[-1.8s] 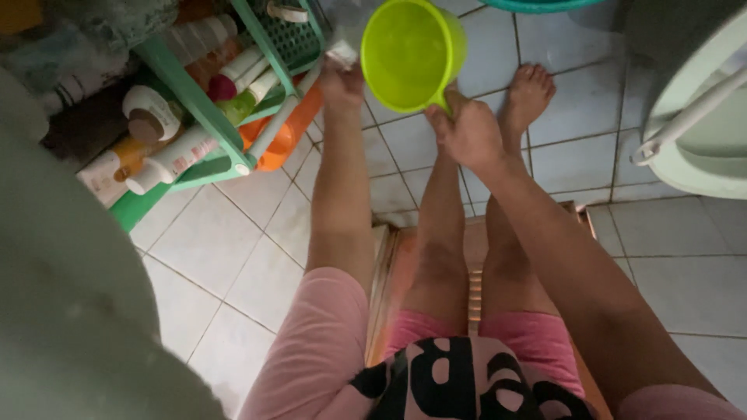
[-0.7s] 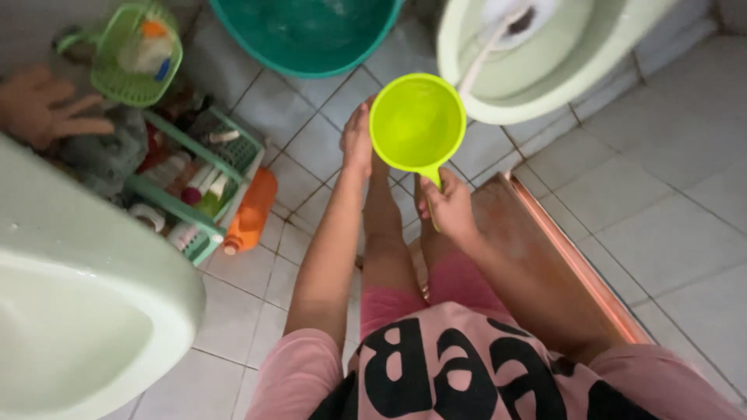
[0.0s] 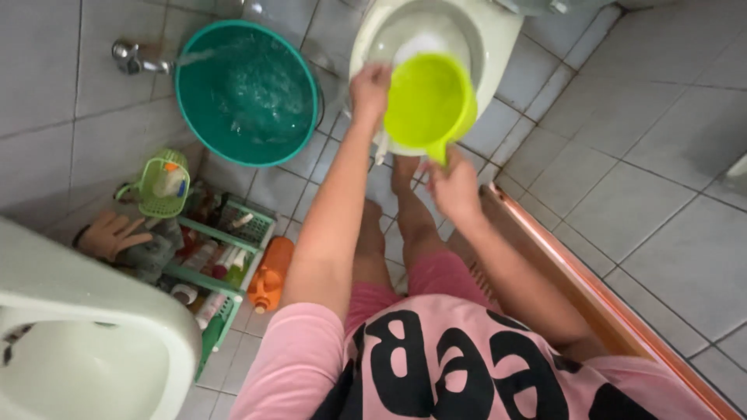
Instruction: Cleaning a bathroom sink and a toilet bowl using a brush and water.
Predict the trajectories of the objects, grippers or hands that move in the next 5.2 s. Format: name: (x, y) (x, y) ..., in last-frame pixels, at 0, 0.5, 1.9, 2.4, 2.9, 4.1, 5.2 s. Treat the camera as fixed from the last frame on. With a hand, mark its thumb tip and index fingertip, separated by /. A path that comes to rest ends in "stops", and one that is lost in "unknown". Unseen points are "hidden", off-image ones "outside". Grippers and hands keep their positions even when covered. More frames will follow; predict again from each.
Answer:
lime green water dipper: (430, 103) (577, 89) outside outside hidden outside outside
pale toilet seat ring: hidden outside (468, 46) (431, 68) stops
left hand: (387, 70)/(388, 69) (500, 28)/outside outside outside outside outside unknown
right hand: (432, 163)/(431, 155) (549, 160)/(540, 148) outside (729, 89)/outside outside outside (620, 97)/(663, 65)

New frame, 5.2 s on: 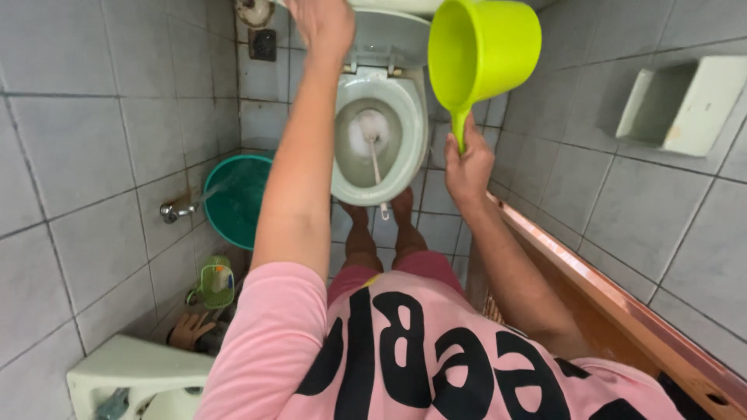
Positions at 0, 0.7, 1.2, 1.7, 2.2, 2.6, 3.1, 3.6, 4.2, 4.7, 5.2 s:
lime green water dipper: (481, 54) (337, 174) (289, 207) (267, 185) (277, 202) (267, 226) (298, 206) (316, 147) (306, 123) (300, 160) (267, 192)
white long-handled toilet brush: (375, 161) (375, 161) (375, 161) (375, 161) (375, 161) (375, 161) (375, 161) (375, 161) (375, 161) (362, 161) (341, 197)
right hand: (450, 136)/(467, 108) (364, 207)/(364, 195) (319, 225)/(319, 216) (287, 191)/(283, 186) (287, 199)/(292, 195) (303, 224)/(304, 228) (391, 194)/(395, 183) (374, 139)/(364, 138) (405, 173)/(404, 176) (376, 216)/(382, 201) (386, 211)/(389, 199)

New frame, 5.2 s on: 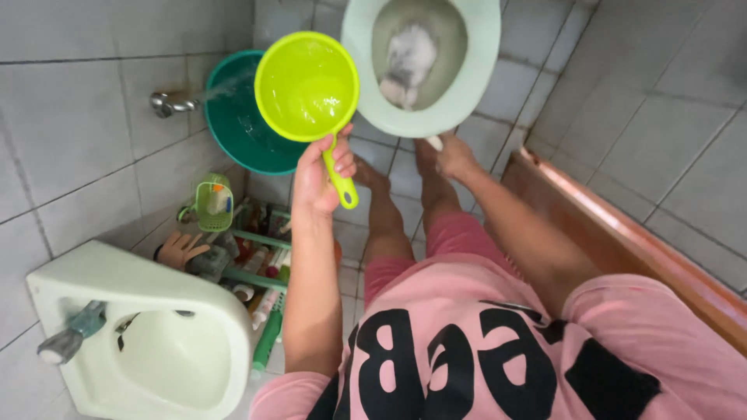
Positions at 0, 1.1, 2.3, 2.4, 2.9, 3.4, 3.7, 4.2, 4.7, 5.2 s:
lime green water dipper: (307, 87) (319, 75) outside outside (289, 2) (314, 3) outside (383, 4) (381, 20) (394, 21)
white long-handled toilet brush: (409, 105) (444, 58) outside outside outside outside outside outside outside outside
left hand: (328, 136)/(348, 128) (348, 133)/(362, 125) (329, 21)/(362, 23) (321, 44)/(353, 46) (300, 73)/(329, 78) (317, 74)/(343, 79) (356, 67)/(379, 71) (386, 79)/(407, 80) (392, 88)/(411, 86) (399, 84)/(415, 84)
right hand: (431, 147)/(436, 134) (512, 136)/(510, 126) (524, 6)/outside (497, 8)/outside (548, 41)/(561, 1) (498, 37)/outside (577, 37)/outside (612, 62)/(621, 28) (600, 52)/(604, 27) (493, 10)/outside

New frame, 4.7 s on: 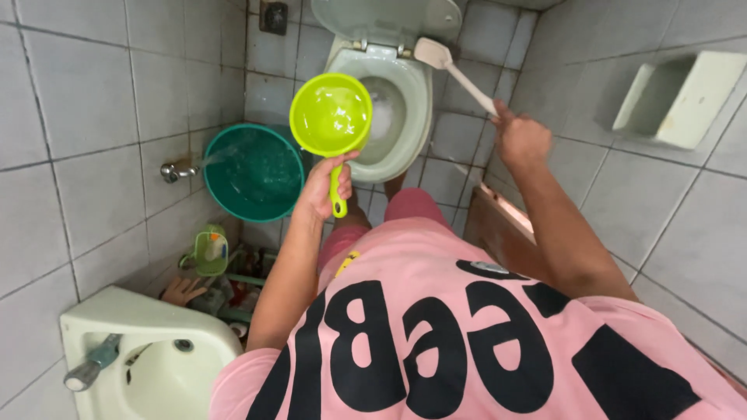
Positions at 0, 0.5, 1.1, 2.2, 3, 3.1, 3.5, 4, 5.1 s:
lime green water dipper: (330, 114) (341, 112) (348, 111) (370, 119) (362, 122) (359, 117) (349, 123) (344, 64) (318, 148)
white long-handled toilet brush: (458, 77) (383, 64) (404, 64) (445, 84) (415, 82) (433, 80) (379, 68) (418, 112) (353, 109)
left hand: (342, 158)/(358, 154) (349, 153)/(362, 152) (352, 149)/(369, 153) (373, 156)/(386, 160) (367, 157)/(379, 160) (365, 156)/(376, 158) (356, 161)/(369, 161) (373, 101)/(375, 106) (332, 184)/(343, 179)
right hand: (494, 121)/(495, 103) (419, 95)/(417, 77) (443, 105)/(442, 90) (467, 124)/(471, 108) (442, 114)/(449, 110) (457, 119)/(461, 103) (410, 98)/(407, 80) (445, 139)/(446, 124) (391, 135)/(389, 118)

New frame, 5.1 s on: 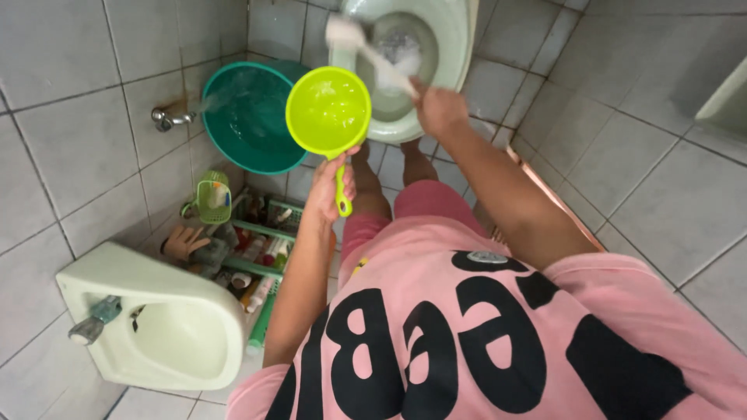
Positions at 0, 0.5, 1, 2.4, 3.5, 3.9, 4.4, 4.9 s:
lime green water dipper: (328, 111) (320, 145) (328, 175) (387, 167) (409, 118) (383, 91) hidden hidden
white long-handled toilet brush: (373, 58) (377, 69) (378, 80) (440, 182) (470, 124) (452, 89) (454, 101) (455, 109)
left hand: (342, 156)/(355, 150) (334, 179)/(346, 176) (336, 207)/(349, 208) (401, 206)/(399, 206) (421, 155)/(424, 161) (417, 133)/(411, 133) (433, 31)/(420, 21) (400, 23)/(393, 24)
right hand: (416, 96)/(415, 73) (421, 105)/(418, 87) (407, 116)/(405, 93) (462, 220)/(463, 201) (501, 171)/(502, 148) (480, 131)/(486, 109) (478, 140)/(482, 119) (481, 154)/(485, 132)

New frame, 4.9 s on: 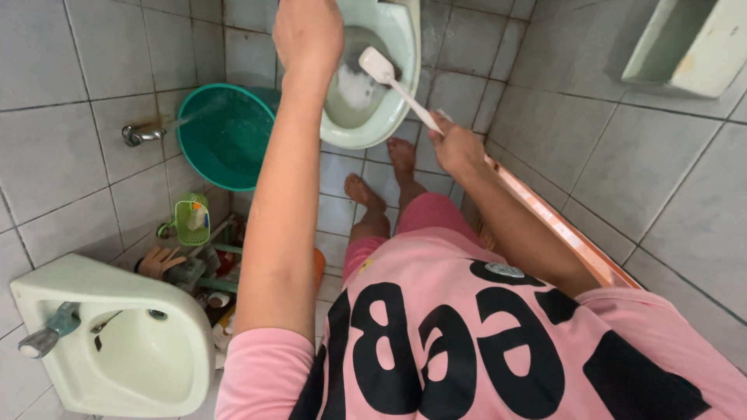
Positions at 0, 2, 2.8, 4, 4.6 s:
lime green water dipper: hidden hidden (292, 145) (252, 139) (260, 127)
white long-handled toilet brush: (400, 91) (383, 52) (410, 67) hidden outside
pale toilet lid: hidden hidden (341, 75) (303, 65) (303, 65)
right hand: (431, 132)/(433, 112) (396, 86)/(391, 82) (422, 129)/(426, 120) unknown

